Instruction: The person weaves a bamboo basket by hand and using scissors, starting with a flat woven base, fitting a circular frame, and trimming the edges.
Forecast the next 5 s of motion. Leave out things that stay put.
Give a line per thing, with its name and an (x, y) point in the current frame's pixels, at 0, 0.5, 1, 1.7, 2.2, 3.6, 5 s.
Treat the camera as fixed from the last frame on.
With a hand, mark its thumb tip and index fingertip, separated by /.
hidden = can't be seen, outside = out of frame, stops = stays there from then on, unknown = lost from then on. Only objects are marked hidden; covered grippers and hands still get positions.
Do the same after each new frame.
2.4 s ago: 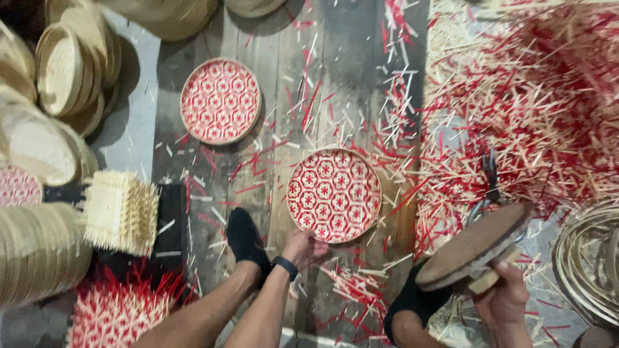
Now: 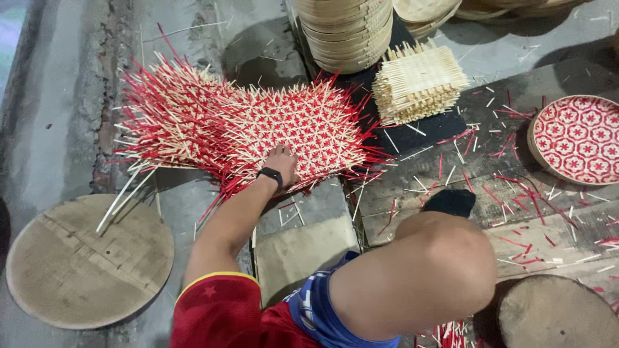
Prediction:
red and white woven bamboo mat: (288, 130) (282, 106) (575, 37) (530, 330) (531, 332) (542, 337) outside
left hand: (296, 178)/(292, 159) (290, 115)/(296, 110) (508, 48)/(525, 34) (450, 329)/(473, 327) (491, 300)/(505, 269) (464, 320)/(511, 336) outside

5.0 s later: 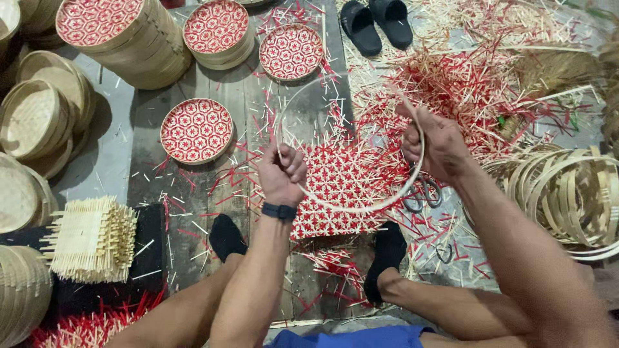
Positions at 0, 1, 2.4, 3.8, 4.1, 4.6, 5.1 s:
red and white woven bamboo mat: (334, 189) (334, 189) (334, 189) (314, 174) (306, 177) (310, 192) (316, 191)
thin bamboo hoop: (350, 145) (325, 158) (312, 185) (314, 179) (313, 181) (311, 196) (316, 194)
left hand: (273, 141)/(281, 153) (256, 141)/(262, 155) (274, 196)/(269, 189) (304, 149)/(303, 146) (303, 147)/(302, 147) (299, 157)/(300, 162) (291, 153)/(288, 167)
right hand: (420, 112)/(396, 119) (385, 133)/(382, 154) (349, 176)/(352, 174) (292, 223)/(289, 195) (300, 185)/(309, 166) (322, 155)/(329, 171) (451, 140)/(464, 150)

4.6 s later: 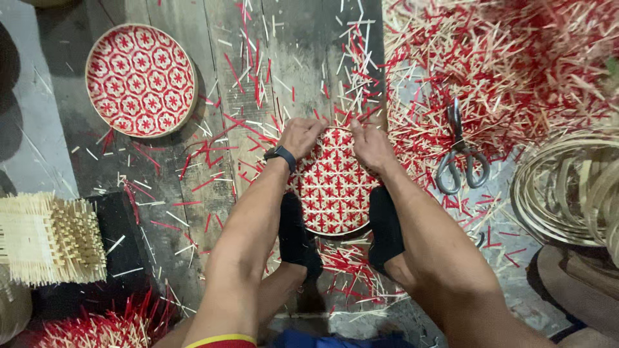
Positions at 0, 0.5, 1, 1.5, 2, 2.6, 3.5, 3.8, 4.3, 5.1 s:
round wooden mold with handle: hidden hidden (366, 186) (325, 204) (335, 201) (329, 194) (338, 195) (340, 198) (343, 205) (341, 206)
red and white woven bamboo mat: (334, 181) (342, 174) (380, 176) (340, 160) (333, 156) (320, 152) (337, 148) (337, 153) (330, 166) (299, 199)
thin bamboo hoop: (335, 181) (341, 172) (372, 167) hidden hidden hidden hidden hidden hidden (339, 206)
large grey metal scissors: (459, 150) (459, 150) (459, 150) (453, 159) (456, 224) (381, 209) (396, 178) (405, 177) (398, 176) (395, 181)
left hand: (321, 124)/(322, 127) (310, 116)/(305, 131) (347, 180)/(327, 164) (281, 243)/(291, 215) (348, 205)/(324, 172) (345, 209)/(330, 168) (365, 202)/(337, 173) (365, 214)/(346, 181) (360, 232)/(354, 193) (357, 217)/(324, 175)
right hand: (355, 123)/(363, 141) (607, 176)/(617, 186) (507, 266)/(507, 269) (449, 186)/(468, 166) (441, 228)/(449, 233) (372, 227)/(372, 232) (404, 187)/(423, 181) (412, 180)/(424, 171) (415, 178)/(424, 171) (411, 171)/(414, 161)

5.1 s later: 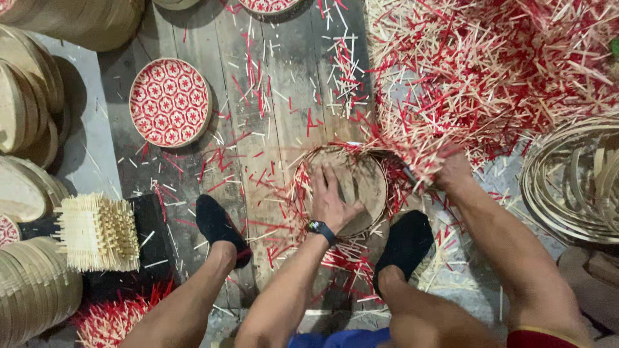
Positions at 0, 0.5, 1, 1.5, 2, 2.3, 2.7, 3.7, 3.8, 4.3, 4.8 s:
round wooden mold with handle: (343, 191) (343, 192) (335, 193) (333, 195) (332, 195) (330, 195) (332, 196) (330, 200) (330, 200) (330, 202) (334, 205)
red and white woven bamboo mat: (302, 182) (299, 175) (294, 167) (307, 154) (331, 153) hidden hidden hidden hidden hidden hidden
thin bamboo hoop: (341, 191) (341, 192) (333, 193) (332, 195) (332, 195) (330, 195) (332, 196) (330, 200) (330, 200) (330, 202) (334, 205)
large grey metal scissors: (408, 172) (399, 167) (386, 159) (381, 158) (372, 165) (385, 168) (392, 172) (401, 173) (392, 168) (422, 170) (478, 205)
left hand: (360, 203)/(326, 162) (352, 213)/(338, 162) (360, 187)/(321, 172) (358, 211)/(338, 175) (342, 227)/(347, 187) (356, 198)/(325, 165) (356, 214)/(346, 178) (342, 227)/(355, 196) (341, 227)/(354, 197) (333, 236)/(352, 208) (342, 230)/(356, 212)
right hand: (424, 162)/(428, 152) (404, 168)/(405, 151) (399, 168)/(419, 164) (401, 169)/(415, 158) (394, 164)/(397, 147) (401, 173)/(412, 158) (404, 174)/(411, 164) (410, 180)/(416, 164) (404, 179)/(412, 160) (416, 163)/(426, 151) (458, 213)/(470, 216)

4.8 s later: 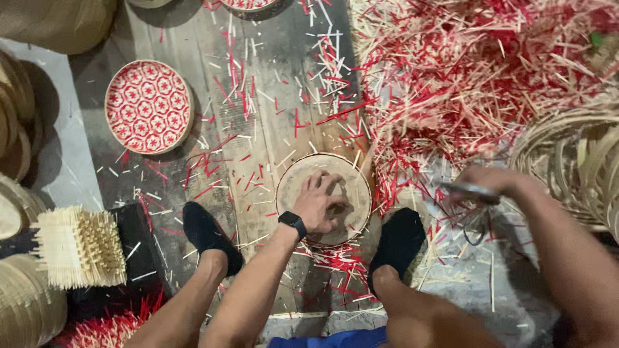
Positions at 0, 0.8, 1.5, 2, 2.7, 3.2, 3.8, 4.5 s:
round wooden mold with handle: (324, 199) (327, 200) (335, 200) (327, 199) (326, 178) (324, 181) (334, 154) (340, 145)
red and white woven bamboo mat: hidden hidden hidden hidden hidden hidden (325, 138) (341, 122)
thin bamboo hoop: (324, 199) (327, 199) (336, 199) (329, 200) (322, 180) (315, 185) (328, 145) (341, 126)
large grey metal scissors: (466, 191) (435, 133) (419, 136) stops
left hand: (333, 223)/(346, 205) (310, 156)/(306, 154) (330, 152)/(323, 141) (280, 196)/(279, 192) (293, 212)/(296, 208) (304, 219)/(300, 206) (284, 195)/(291, 159) (327, 147)/(325, 115)
right hand: (447, 200)/(459, 203) (435, 159)/(444, 152) (374, 191)/(380, 191) (371, 197)/(373, 197) (364, 199)/(360, 200) (361, 204)/(359, 205) (359, 157)/(339, 153) (348, 146)/(336, 151)

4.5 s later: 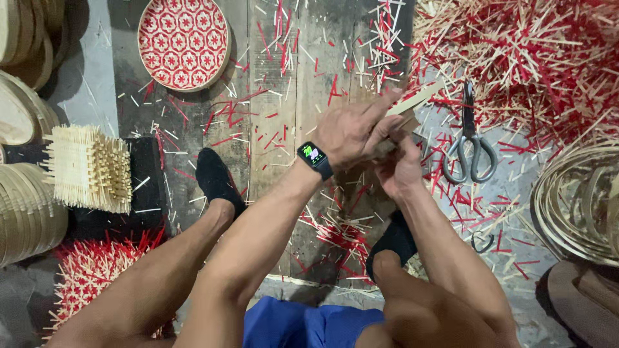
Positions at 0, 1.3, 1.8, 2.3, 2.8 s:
round wooden mold with handle: (399, 124) (491, 199) (438, 183) (347, 154) (356, 125)
red and white woven bamboo mat: (406, 100) (322, 124) outside outside outside
thin bamboo hoop: (406, 103) (322, 124) outside outside outside
red and white woven bamboo mat: (102, 280) (102, 280) (102, 280) (102, 280) (149, 310)
left hand: (396, 122)/(400, 87) (297, 162)/(300, 161) (385, 138)/(386, 152) (306, 146)/(307, 135) (135, 256)/(112, 241)
right hand: (400, 127)/(385, 130) (508, 207)/(480, 190) (470, 183)/(443, 168) (394, 166)/(382, 165) (382, 180)/(373, 182)

